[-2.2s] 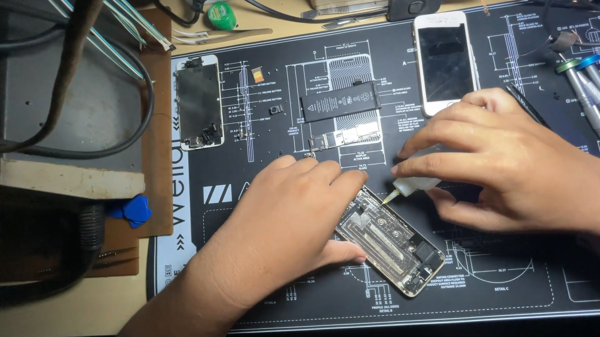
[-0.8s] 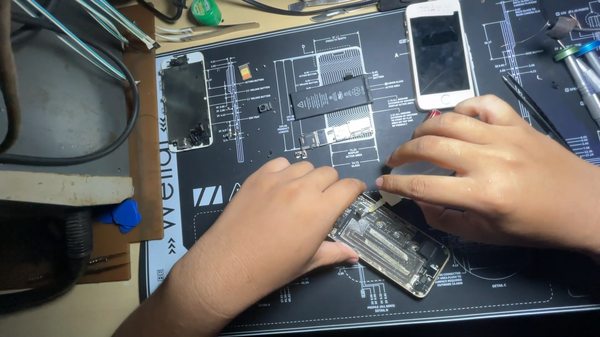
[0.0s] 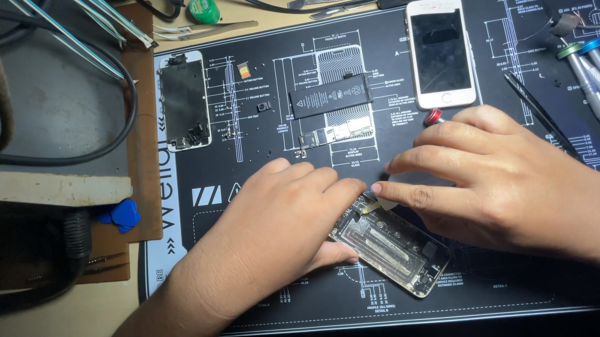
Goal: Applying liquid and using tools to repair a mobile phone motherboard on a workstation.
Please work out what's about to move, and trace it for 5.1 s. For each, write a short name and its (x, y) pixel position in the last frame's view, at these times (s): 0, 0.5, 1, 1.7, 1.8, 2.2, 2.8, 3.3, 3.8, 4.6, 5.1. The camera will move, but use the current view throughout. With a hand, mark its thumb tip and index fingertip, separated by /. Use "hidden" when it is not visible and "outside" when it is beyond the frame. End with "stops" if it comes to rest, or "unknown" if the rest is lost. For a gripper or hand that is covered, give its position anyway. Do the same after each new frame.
open phone housing: (386, 242) (387, 241) (388, 242) (384, 238) (384, 237) (382, 238) (381, 229) (383, 232) (379, 230) (381, 222) (384, 221)
translucent squeeze bottle: (411, 182) (411, 181) (425, 190) (574, 14) (569, 2) outside (539, 11) stops
left hand: (356, 263)/(349, 198) (355, 263)/(349, 198) (354, 266)/(350, 197) (356, 262)/(333, 209) (356, 262)/(332, 207) (355, 264)/(331, 207) (359, 258)/(326, 204) (339, 229)/(353, 198) (337, 214)/(337, 215) (349, 209)/(336, 200) (352, 208)/(340, 199)
right hand: (410, 206)/(376, 187) (409, 205)/(378, 186) (429, 186)/(400, 168) (535, 50)/outside (537, 27)/outside (524, 13)/outside (513, 67)/(557, 87) (502, 114)/(544, 125) (411, 302)/(393, 188) (398, 256)/(382, 193) (404, 253)/(381, 190)

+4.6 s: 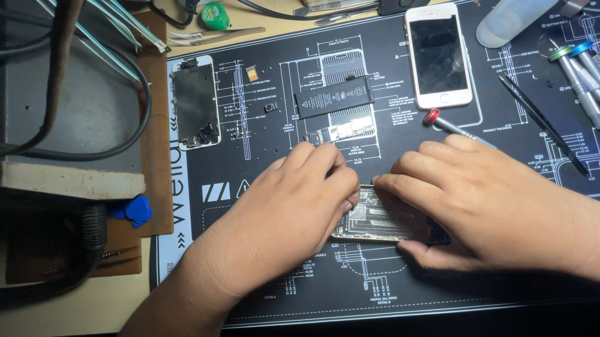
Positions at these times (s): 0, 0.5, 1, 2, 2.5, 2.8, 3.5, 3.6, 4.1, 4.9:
open phone housing: (382, 213) (385, 213) (386, 203) (376, 192) (378, 196) (377, 198) stops
left hand: (352, 201)/(340, 193) (355, 200)/(343, 192) (354, 197)/(355, 193) (370, 167)/(363, 154) (376, 153)/(367, 159) (373, 158)/(362, 157) (371, 158)/(357, 160) (371, 158)/(356, 162) (369, 159)/(357, 163) (369, 163)/(358, 162)
right hand: (399, 247)/(384, 187) (404, 243)/(382, 184) (409, 235)/(391, 176) (399, 189)/(371, 175) (402, 194)/(379, 182) (401, 196)/(377, 181) (397, 197)/(371, 184) (398, 197)/(369, 182) (398, 198)/(371, 185) (396, 197)/(375, 188)

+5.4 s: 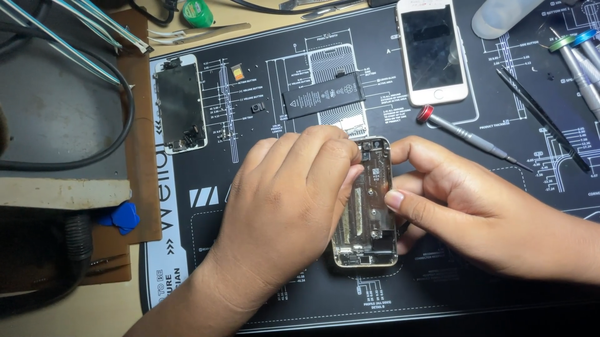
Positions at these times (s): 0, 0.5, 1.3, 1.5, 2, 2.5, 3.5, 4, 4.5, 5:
open phone housing: (364, 202) (365, 203) (375, 232) (372, 232) (372, 231) (365, 225) (360, 223) (363, 222) stops
black tweezers: (542, 117) (542, 117) (542, 117) (513, 82) (525, 75) (451, 216) (352, 194) (386, 201) (375, 181) (376, 176)
left hand: (359, 164)/(347, 161) (362, 167)/(354, 163) (376, 171)/(371, 197) (354, 170)/(360, 206) (364, 176)/(364, 193) (361, 183)/(351, 187) (344, 170)/(349, 189) (352, 184)/(349, 183) (364, 188)/(353, 182) (363, 170)/(353, 182)
right hand: (388, 195)/(366, 189) (387, 200)/(364, 191) (431, 175)/(467, 187) (521, 90)/(535, 86) (531, 98)/(545, 83) (457, 209)/(444, 173) (456, 239)/(392, 218) (458, 232)/(394, 217) (435, 233)/(394, 193) (452, 225)/(402, 189)

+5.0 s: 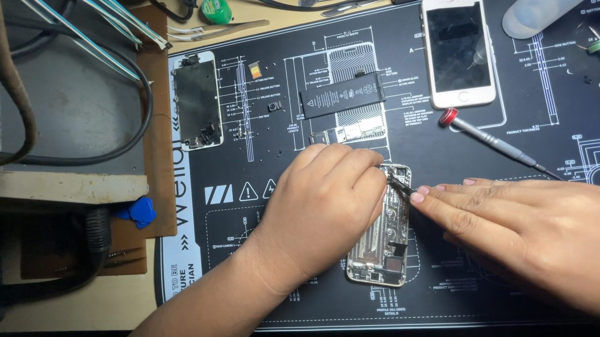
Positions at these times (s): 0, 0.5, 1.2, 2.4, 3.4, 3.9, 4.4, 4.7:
left hand: (381, 175)/(370, 187) (382, 181)/(375, 176) (380, 180)/(372, 179) (382, 179)/(371, 183) (382, 179)/(371, 180) (379, 180)/(370, 183) (382, 183)/(380, 175) (388, 181)/(401, 161)
right hand: (473, 235)/(421, 196) (478, 242)/(425, 197) (462, 253)/(417, 201) (463, 254)/(414, 200) (459, 251)/(412, 201) (467, 256)/(416, 201) (462, 252)/(415, 202) (460, 252)/(415, 201)

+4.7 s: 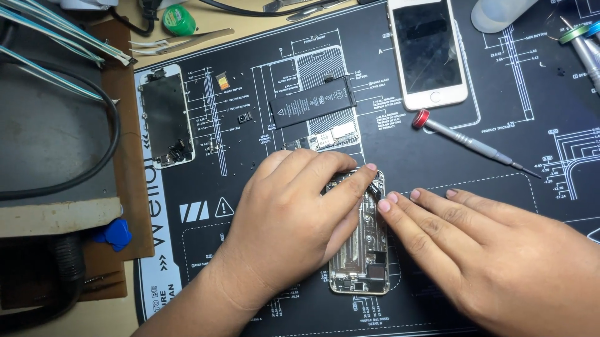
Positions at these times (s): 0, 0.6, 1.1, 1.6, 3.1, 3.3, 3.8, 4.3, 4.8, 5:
tiny metal phone part: hidden hidden hidden hidden (221, 172) (220, 152) (220, 165) (220, 181) stops
left hand: (359, 192)/(370, 171) (359, 190)/(361, 175) (341, 189)/(347, 178) (350, 182)/(346, 186) (209, 179)/(216, 173) (220, 185)/(217, 164) (218, 177)/(206, 151) (372, 214)/(344, 194) (357, 188)/(346, 198) (356, 189)/(345, 198)
right hand: (437, 261)/(389, 210) (441, 263)/(390, 210) (441, 261)/(390, 210) (443, 263)/(392, 210) (446, 264)/(391, 211) (446, 264)/(390, 212) (446, 262)/(390, 210) (433, 266)/(387, 211) (423, 260)/(387, 211) (422, 262)/(387, 210)

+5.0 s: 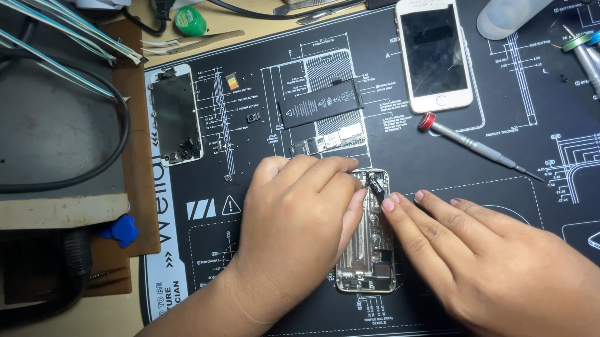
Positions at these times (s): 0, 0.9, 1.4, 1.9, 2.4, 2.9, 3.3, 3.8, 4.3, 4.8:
left hand: (362, 188)/(351, 196) (360, 187)/(352, 194) (359, 189)/(351, 196) (359, 187)/(351, 195) (356, 189)/(350, 195) (357, 191)/(349, 197) (353, 191)/(346, 195) (358, 195)/(346, 194) (351, 189)/(344, 194) (343, 192)/(336, 194)
right hand: (426, 260)/(392, 209) (416, 263)/(388, 210) (416, 261)/(389, 207) (414, 259)/(389, 207) (411, 260)/(385, 209) (414, 255)/(387, 206) (417, 255)/(386, 209) (419, 257)/(386, 208) (442, 252)/(391, 203) (443, 249)/(390, 205)

